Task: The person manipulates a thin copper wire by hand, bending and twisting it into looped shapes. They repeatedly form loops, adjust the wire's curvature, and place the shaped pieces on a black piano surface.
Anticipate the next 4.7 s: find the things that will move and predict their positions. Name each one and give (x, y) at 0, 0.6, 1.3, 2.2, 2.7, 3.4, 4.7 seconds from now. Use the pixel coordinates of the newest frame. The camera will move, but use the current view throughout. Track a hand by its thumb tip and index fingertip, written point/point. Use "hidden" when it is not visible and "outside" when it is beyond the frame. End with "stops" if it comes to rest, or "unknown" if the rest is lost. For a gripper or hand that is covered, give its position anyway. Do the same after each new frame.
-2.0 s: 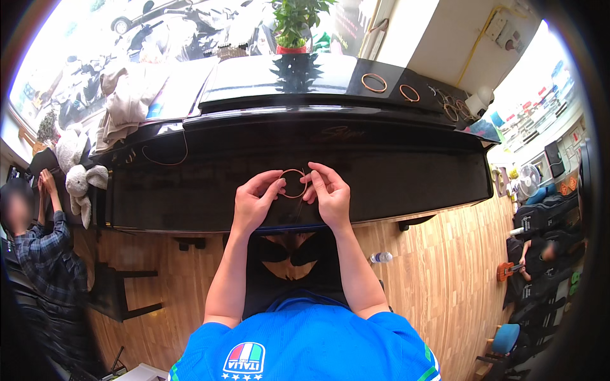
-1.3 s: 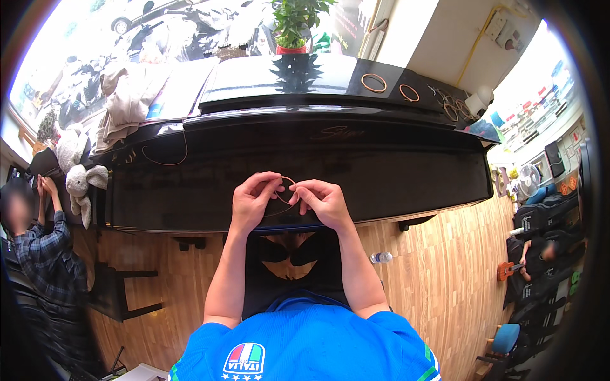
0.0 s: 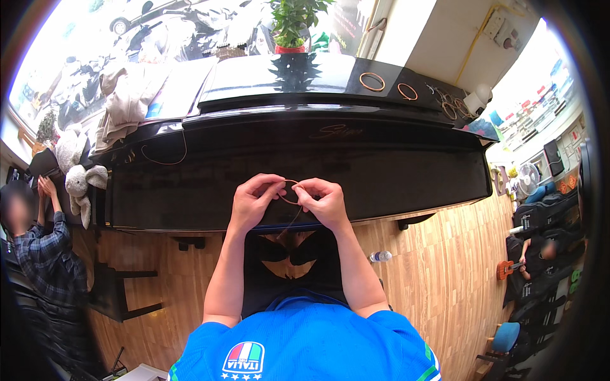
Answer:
thin copper wire coil: (291, 192) (291, 190) (290, 191) (287, 190) (287, 190) (292, 184) (289, 178)
right hand: (300, 190)/(294, 187) (302, 186)/(296, 183) (302, 186)/(296, 185) (301, 187)/(296, 181) (299, 187)/(299, 174) (305, 183)/(303, 168) (300, 187)/(298, 182)

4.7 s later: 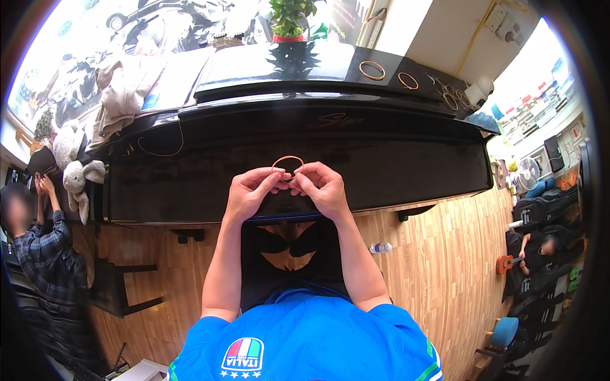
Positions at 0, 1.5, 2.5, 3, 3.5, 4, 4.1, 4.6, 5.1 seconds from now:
thin copper wire coil: (288, 168) (286, 174) (291, 180) (300, 184) (295, 179) (297, 177) (298, 172) (298, 174) (291, 181)
left hand: (277, 176)/(282, 169) (275, 171)/(258, 140) (288, 184)/(284, 167) (288, 184)/(290, 183) (280, 175)/(283, 168) (281, 176)/(284, 170) (281, 177)/(285, 172) (284, 182)/(287, 175) (282, 181)/(284, 167)

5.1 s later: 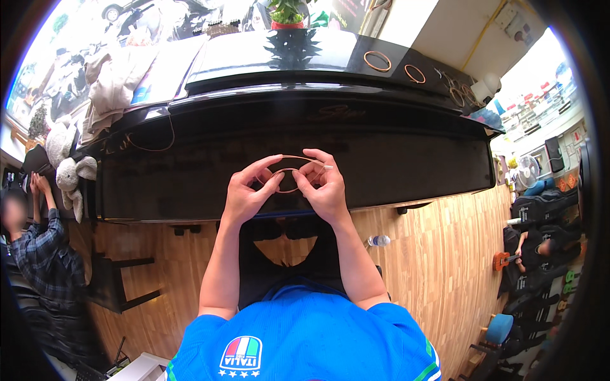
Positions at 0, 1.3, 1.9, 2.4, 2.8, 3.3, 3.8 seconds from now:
thin copper wire coil: (289, 177) (286, 175) (288, 169) (286, 162) (279, 159) (280, 162) (287, 163)
left hand: (279, 177)/(282, 162) (272, 167)/(275, 160) (277, 175)/(275, 153) (274, 170)/(276, 161) (269, 166)/(274, 158) (270, 165)/(275, 156) (274, 167)/(280, 159)
right hand: (296, 176)/(305, 153) (304, 181)/(299, 169) (304, 176)/(303, 158) (315, 166)/(312, 156) (304, 174)/(308, 170) (300, 180)/(304, 176) (302, 172)/(305, 153)

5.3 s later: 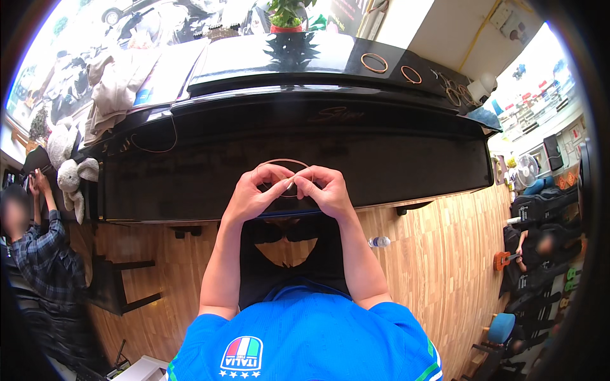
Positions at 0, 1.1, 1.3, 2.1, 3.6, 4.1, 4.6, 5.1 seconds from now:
thin copper wire coil: (288, 176) (288, 174) (286, 173) (294, 169) (292, 181) (293, 178) (303, 166) (301, 165)
left hand: (290, 183)/(291, 174) (253, 187)/(278, 154) (273, 180)/(278, 167) (277, 180)/(286, 166) (287, 191)/(281, 186) (282, 191)/(286, 181) (284, 188)/(285, 174) (285, 192)/(282, 155)
right hand: (298, 181)/(293, 180) (302, 176)/(305, 171) (302, 175)/(305, 171) (314, 164)/(314, 162) (296, 176)/(299, 174) (298, 173)/(301, 171) (319, 159)/(321, 158) (317, 160)/(316, 158)

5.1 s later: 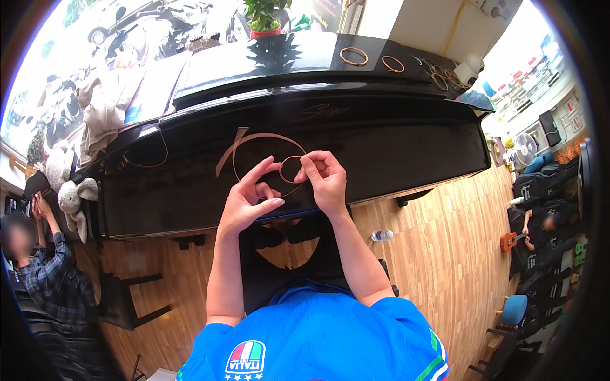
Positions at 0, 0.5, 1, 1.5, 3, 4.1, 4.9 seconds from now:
thin copper wire coil: (290, 167) (283, 184) (277, 182) (277, 180) (277, 168) (320, 197) hidden
left hand: (276, 195)/(271, 158) (268, 192)/(275, 188) (267, 182)/(268, 171) (258, 174)/(269, 167) (226, 180)/(243, 183) (268, 196)/(279, 189) (276, 198)/(286, 196)
right hand: (305, 160)/(304, 158) (297, 176)/(295, 159) (305, 183)/(299, 167) (300, 185)/(297, 168) (314, 161)/(304, 165) (433, 200)/(420, 211) (292, 230)/(286, 218)

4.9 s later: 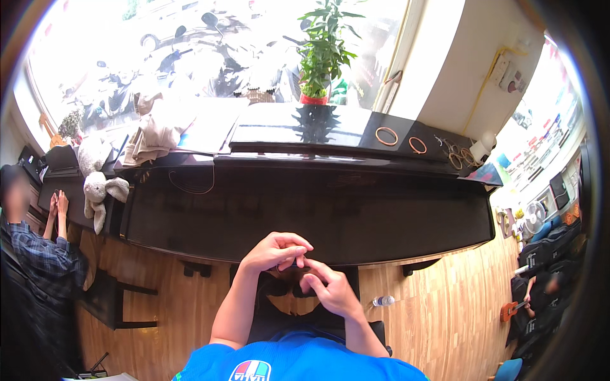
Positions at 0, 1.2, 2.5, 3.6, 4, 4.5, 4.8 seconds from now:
thin copper wire coil: hidden (157, 206) (214, 172) (209, 185) stops
thin copper wire coil: (386, 136) (386, 136) (386, 136) (386, 136) (386, 136) (384, 141) (346, 153)
left hand: (301, 248)/(309, 248) (108, 290)/(109, 283) (208, 201)/(209, 200) (246, 217)/(237, 213) (300, 215)/(297, 214) (304, 219)/(300, 217) (303, 220)/(300, 213)
right hand: (310, 277)/(306, 266) (303, 95)/(300, 91) (267, 99)/(268, 92) (333, 233)/(337, 224) (388, 163)/(392, 158) (391, 143)/(391, 145) (364, 166)/(366, 166)

